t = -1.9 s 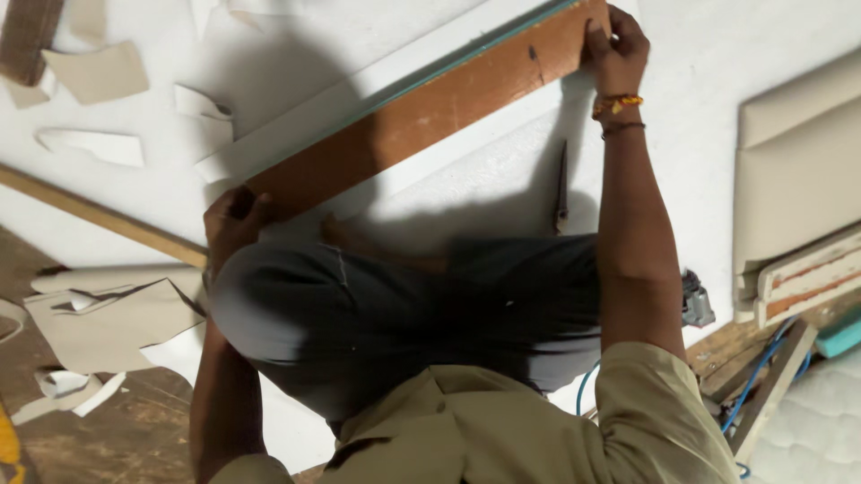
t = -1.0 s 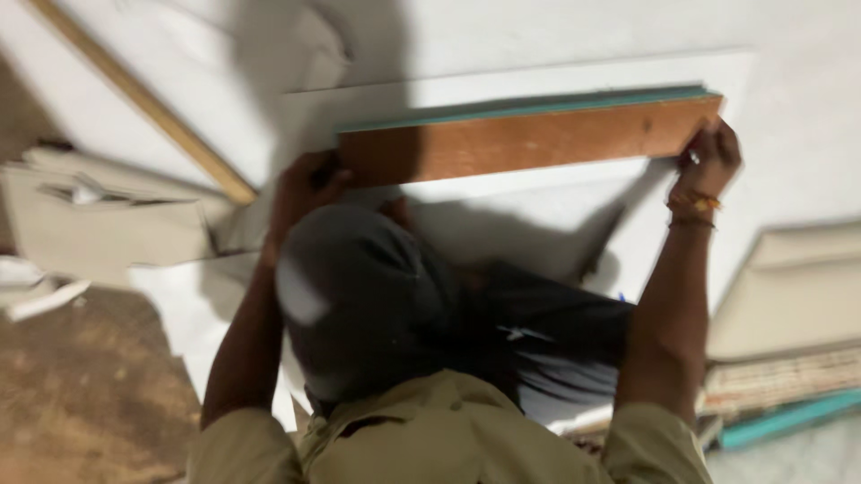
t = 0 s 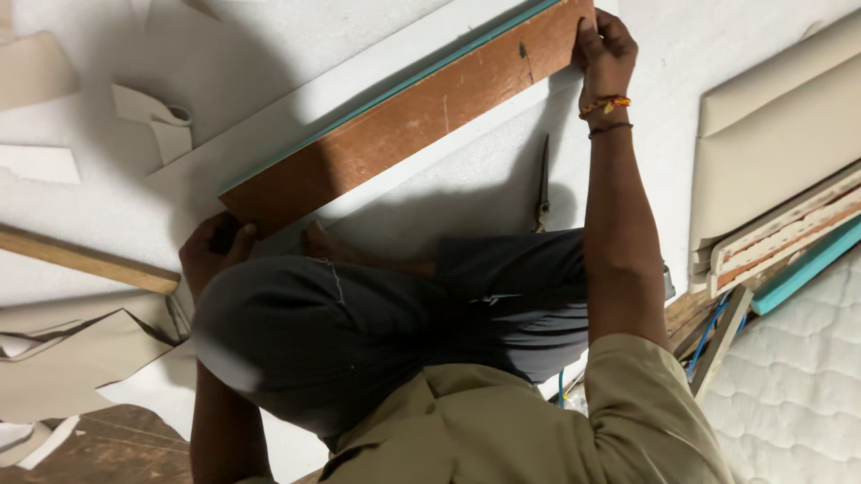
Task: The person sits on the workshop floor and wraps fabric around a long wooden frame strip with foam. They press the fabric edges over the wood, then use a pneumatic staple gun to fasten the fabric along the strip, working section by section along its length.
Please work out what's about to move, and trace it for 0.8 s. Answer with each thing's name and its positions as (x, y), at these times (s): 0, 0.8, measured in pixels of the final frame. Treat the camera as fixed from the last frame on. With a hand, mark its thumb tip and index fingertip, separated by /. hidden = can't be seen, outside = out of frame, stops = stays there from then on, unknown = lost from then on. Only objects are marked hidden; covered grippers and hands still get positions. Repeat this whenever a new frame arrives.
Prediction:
wooden strip with teal foam: (410, 118) (428, 106)
left hand: (253, 227)/(240, 216) (549, 46)/(561, 2)
right hand: (586, 18)/(581, 13) (602, 24)/(608, 32)

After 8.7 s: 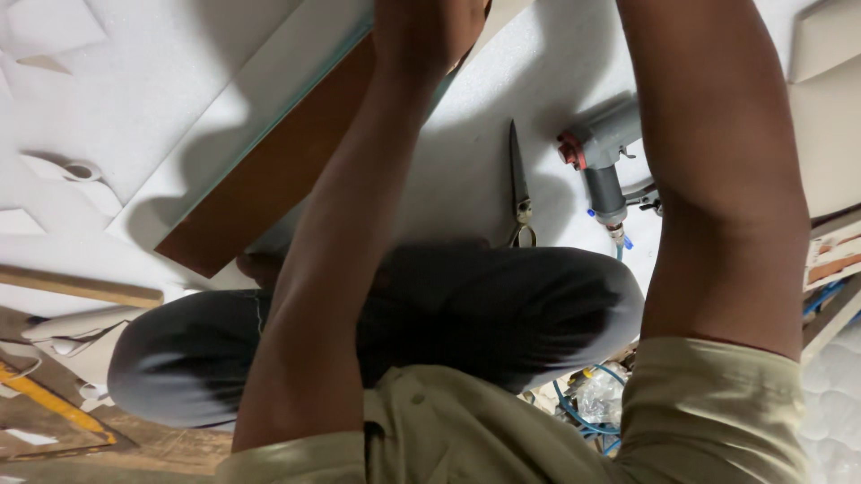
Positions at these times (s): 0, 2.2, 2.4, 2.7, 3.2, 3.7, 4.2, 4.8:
wooden strip with teal foam: hidden hidden hidden hidden (302, 135) (304, 129) (289, 139) (328, 119)
long beige fabric strip with white backing: hidden hidden hidden hidden (247, 103) (255, 89) (243, 97) (258, 86)
gray and red pneumatic staple gun: (612, 151) hidden hidden (700, 110) (608, 153) stops

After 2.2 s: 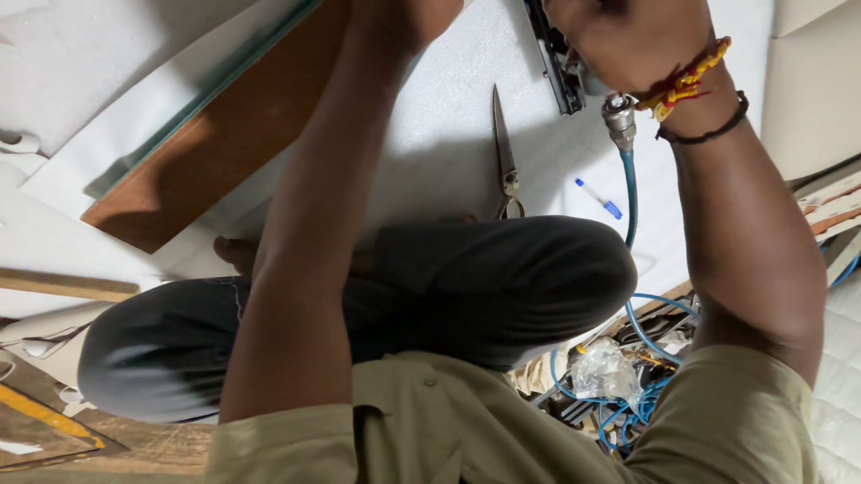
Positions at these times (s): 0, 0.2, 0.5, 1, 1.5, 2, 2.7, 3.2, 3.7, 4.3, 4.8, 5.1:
wooden strip with teal foam: hidden hidden hidden (267, 103) (269, 96) (254, 109) (297, 88) outside outside outside outside (366, 4)
long beige fabric strip with white backing: hidden hidden hidden (202, 66) (211, 51) (199, 62) (216, 51) outside outside outside outside outside
gray and red pneumatic staple gun: hidden hidden (691, 57) (596, 124) stops

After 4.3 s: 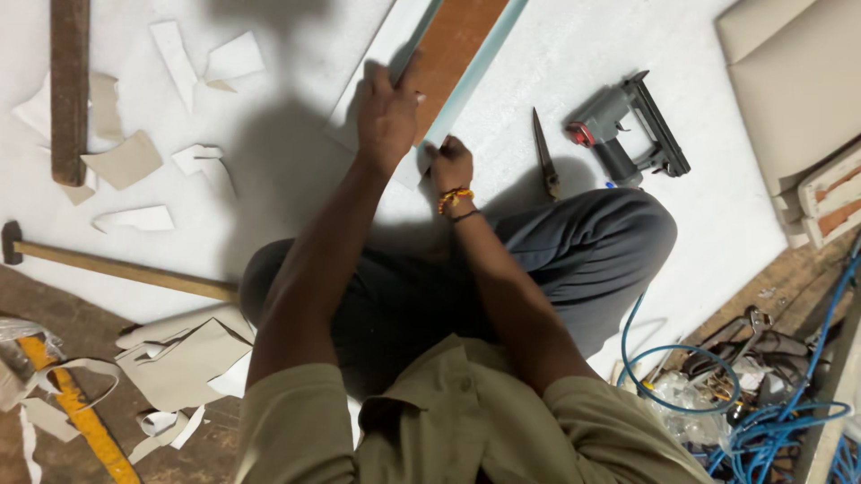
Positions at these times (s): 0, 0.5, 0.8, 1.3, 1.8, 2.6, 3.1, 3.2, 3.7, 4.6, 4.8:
wooden strip with teal foam: (468, 19) (462, 29) (457, 52) (465, 43) (460, 68) (462, 56) (455, 53) (454, 57) (453, 68) (488, 42) (490, 35)
long beige fabric strip with white backing: (404, 34) (394, 38) (392, 58) (397, 51) (370, 96) (362, 100) (361, 96) (358, 100) (427, 122) (446, 117) (470, 87)
gray and red pneumatic staple gun: (626, 130) (626, 130) (626, 130) (626, 130) (626, 130) (626, 130) (626, 130) (626, 130) (626, 130) (551, 120) (499, 132)
left hand: (423, 86)/(421, 52) (401, 114)/(437, 64) (411, 101)/(440, 69) (447, 75)/(435, 38) (449, 76)/(440, 75) (450, 93)/(444, 71) (437, 125)/(439, 76) (440, 97)/(436, 72) (426, 112)/(443, 72) (456, 82)/(458, 62) (467, 68)/(459, 61)
right hand: (420, 126)/(429, 134) (397, 149)/(400, 157) (402, 152)/(401, 164) (409, 144)/(415, 157) (431, 139)/(433, 160) (416, 130)/(420, 125) (406, 130)/(408, 133) (407, 131)/(408, 138) (535, 138)/(547, 135) (568, 149)/(565, 129) (524, 155)/(512, 134)

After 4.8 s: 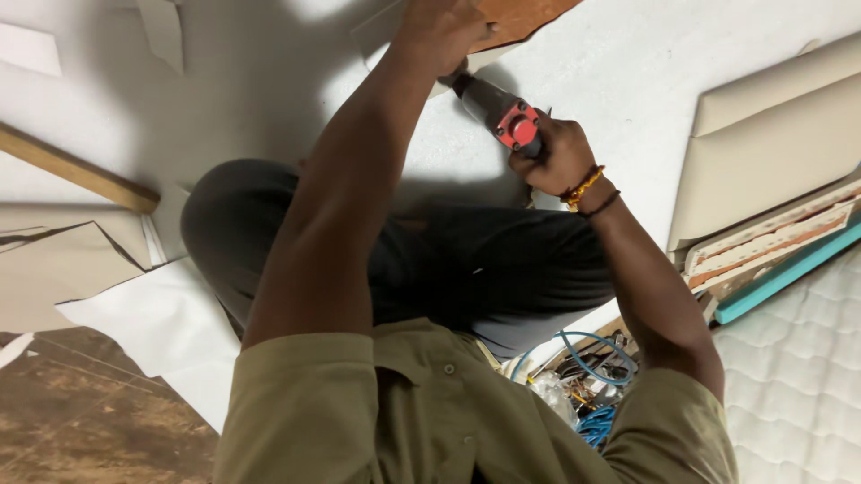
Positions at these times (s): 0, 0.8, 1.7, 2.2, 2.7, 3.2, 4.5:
wooden strip with teal foam: (525, 13) (531, 10) outside outside (533, 4) (521, 18) outside
long beige fabric strip with white backing: (484, 58) (473, 67) outside outside outside (443, 18) (489, 2)
gray and red pneumatic staple gun: (504, 118) (595, 140) (601, 162) (601, 162) (601, 162) (601, 162) (599, 150)
left hand: (490, 36)/(483, 24) (472, 54)/(489, 29) (444, 52)/outside outside (427, 2)/outside (438, 25)/(435, 24) (454, 62)/(447, 54)
right hand: (521, 151)/(519, 126) (596, 170)/(615, 138) (466, 60)/(446, 20) (424, 71)/(433, 19) (430, 67)/(436, 22) (431, 66)/(435, 26) (577, 178)/(590, 164)

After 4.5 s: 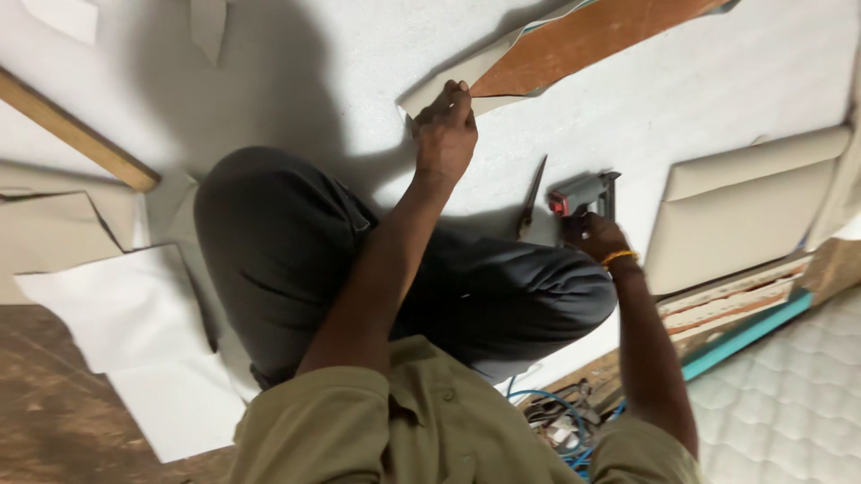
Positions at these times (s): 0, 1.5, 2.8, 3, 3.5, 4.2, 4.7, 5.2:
wooden strip with teal foam: (605, 32) (617, 19) (560, 43) (498, 80) (520, 93) (511, 92) (522, 83) (475, 128)
long beige fabric strip with white backing: (504, 56) (581, 7) (519, 35) (477, 64) (524, 108) (518, 114) (527, 105) (498, 128)
gray and red pneumatic staple gun: (585, 202) (493, 105) (576, 271) (559, 279) stops
left hand: (465, 103)/(460, 95) (471, 124)/(474, 116) (450, 109)/(430, 82) (395, 155)/(385, 134) (486, 131)/(552, 73) (477, 135)/(547, 71) (517, 105)/(571, 64) (466, 117)/(509, 81)
right hand: (562, 226)/(575, 215) (499, 130)/(508, 107) (555, 280)/(558, 274) (594, 230)/(605, 223) (506, 90)/(528, 101) (523, 98)/(522, 108) (528, 98)/(519, 105) (519, 112)/(516, 124)

